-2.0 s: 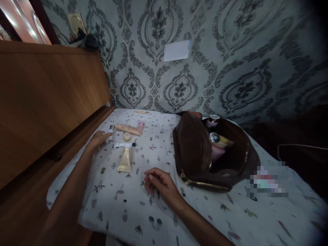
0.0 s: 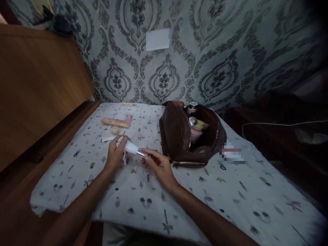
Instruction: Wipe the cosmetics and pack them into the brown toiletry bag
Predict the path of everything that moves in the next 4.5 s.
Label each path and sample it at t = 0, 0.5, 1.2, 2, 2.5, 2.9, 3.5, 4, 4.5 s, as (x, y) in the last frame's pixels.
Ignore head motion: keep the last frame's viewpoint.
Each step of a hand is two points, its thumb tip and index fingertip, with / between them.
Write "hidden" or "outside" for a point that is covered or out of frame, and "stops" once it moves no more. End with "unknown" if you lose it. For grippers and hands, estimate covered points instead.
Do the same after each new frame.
white wipe: (125, 156) (130, 147) (134, 151) (137, 154) (130, 175) (133, 178) (137, 151) (127, 148) (128, 147)
white bottle with silver cap: (134, 149) (138, 148) (139, 145) (146, 150) (142, 159) (144, 155) (143, 155) (138, 160) (140, 155)
left hand: (129, 136)/(130, 140) (136, 140)/(136, 137) (143, 145)/(143, 145) (145, 153)/(143, 156) (144, 147)/(146, 160) (143, 148)/(143, 161) (144, 153)/(139, 143) (135, 143)/(137, 148) (134, 142)/(134, 143)
right hand: (144, 156)/(141, 150) (142, 162)/(141, 156) (145, 159)/(145, 157) (150, 149)/(150, 143) (151, 149)/(146, 145) (151, 148)/(148, 144) (142, 156)/(138, 153) (136, 166)/(137, 160) (142, 159)/(138, 158)

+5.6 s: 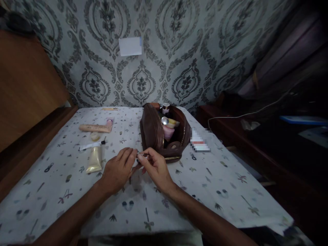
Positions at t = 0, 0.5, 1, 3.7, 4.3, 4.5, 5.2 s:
white wipe: hidden (164, 161) (169, 160) (166, 162) (171, 156) (169, 155) (161, 146)
white bottle with silver cap: (139, 156) (198, 132) (186, 126) hidden (171, 139) (171, 140) (173, 140)
left hand: (136, 161)/(137, 150) (168, 161)/(168, 142) (173, 162)/(177, 148) (166, 165)/(171, 146) (173, 160)/(178, 140) (170, 156)/(178, 140) (157, 145)/(165, 137)
right hand: (138, 155)/(139, 159) (216, 124)/(207, 126) (188, 117)/(190, 122) unknown

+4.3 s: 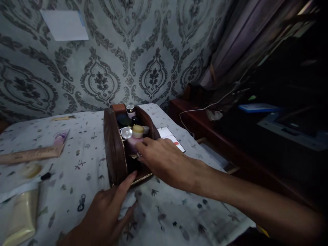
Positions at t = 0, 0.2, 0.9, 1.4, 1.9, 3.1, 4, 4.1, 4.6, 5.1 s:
white wipe: (127, 202) (125, 201) (117, 181) hidden hidden hidden hidden hidden (53, 192) outside
white bottle with silver cap: (136, 156) (136, 157) (139, 159) (140, 161) (140, 155) (141, 150) stops
small pink tube: (60, 139) (60, 139) (60, 139) (60, 139) (60, 139) (60, 139) (59, 138) (57, 141) (68, 177) (55, 195)
left hand: (134, 202)/(137, 169) (129, 197)/(138, 167) (110, 181)/(122, 163) (114, 181)/(122, 163) (109, 192)/(128, 166) (2, 164)/(10, 157) (53, 142)/(49, 140) (48, 142)/(45, 141) (53, 195)/(57, 184) outside
right hand: (145, 156)/(135, 146) (144, 159)/(137, 150) (142, 156)/(138, 158) (157, 161)/(143, 161) (165, 163)/(135, 150) outside (38, 243)/(47, 231) (43, 235)/(49, 226) (55, 212)/(60, 196) (53, 216)/(62, 196)

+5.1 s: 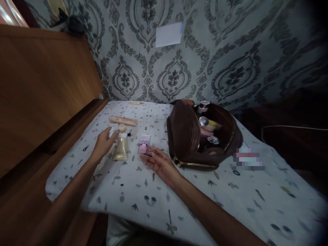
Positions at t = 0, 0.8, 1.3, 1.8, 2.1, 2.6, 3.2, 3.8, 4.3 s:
white wipe: (112, 131) (136, 147) (145, 146) (141, 146) (138, 141) (130, 143) (141, 145) (139, 150) (138, 145)
small pink tube: (144, 144) (147, 138) stops
gold tube with white cap: (121, 148) (139, 159) (148, 168) (143, 170) (144, 167) (144, 163) (146, 158) (146, 155) (142, 158)
left hand: (121, 131)/(115, 137) (145, 147)/(136, 144) (150, 145)/(149, 148) (144, 143)/(147, 143) (138, 140)/(144, 137) (134, 136)/(139, 140) (144, 144)/(141, 135) (143, 142)/(148, 146) (146, 146)/(145, 146)
right hand: (150, 153)/(148, 147) (151, 159)/(144, 145) (147, 161)/(140, 151) (144, 168)/(139, 161) (150, 161)/(146, 159) (149, 156)/(138, 158) (147, 158)/(147, 145) (148, 155)/(149, 141) (138, 169)/(141, 151)

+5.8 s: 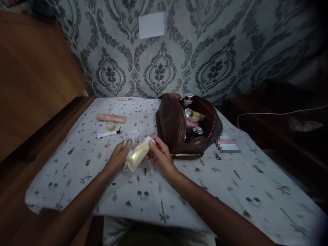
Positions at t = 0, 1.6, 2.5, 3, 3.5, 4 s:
white wipe: (127, 144) (130, 146) (127, 143) (147, 142) (200, 151) (188, 146)
gold tube with white cap: (138, 154) (136, 141) (134, 148) (186, 129) (265, 111) (235, 120)
left hand: (133, 140)/(138, 144) (138, 144)/(139, 140) (130, 138)/(137, 144) (151, 142)/(156, 137) (181, 149)/(205, 137) (178, 150)/(201, 147)
right hand: (149, 140)/(145, 139) (136, 157)/(142, 152) (134, 161)/(134, 156) (191, 146)/(186, 141) (273, 122)/(255, 123) (249, 128)/(244, 122)

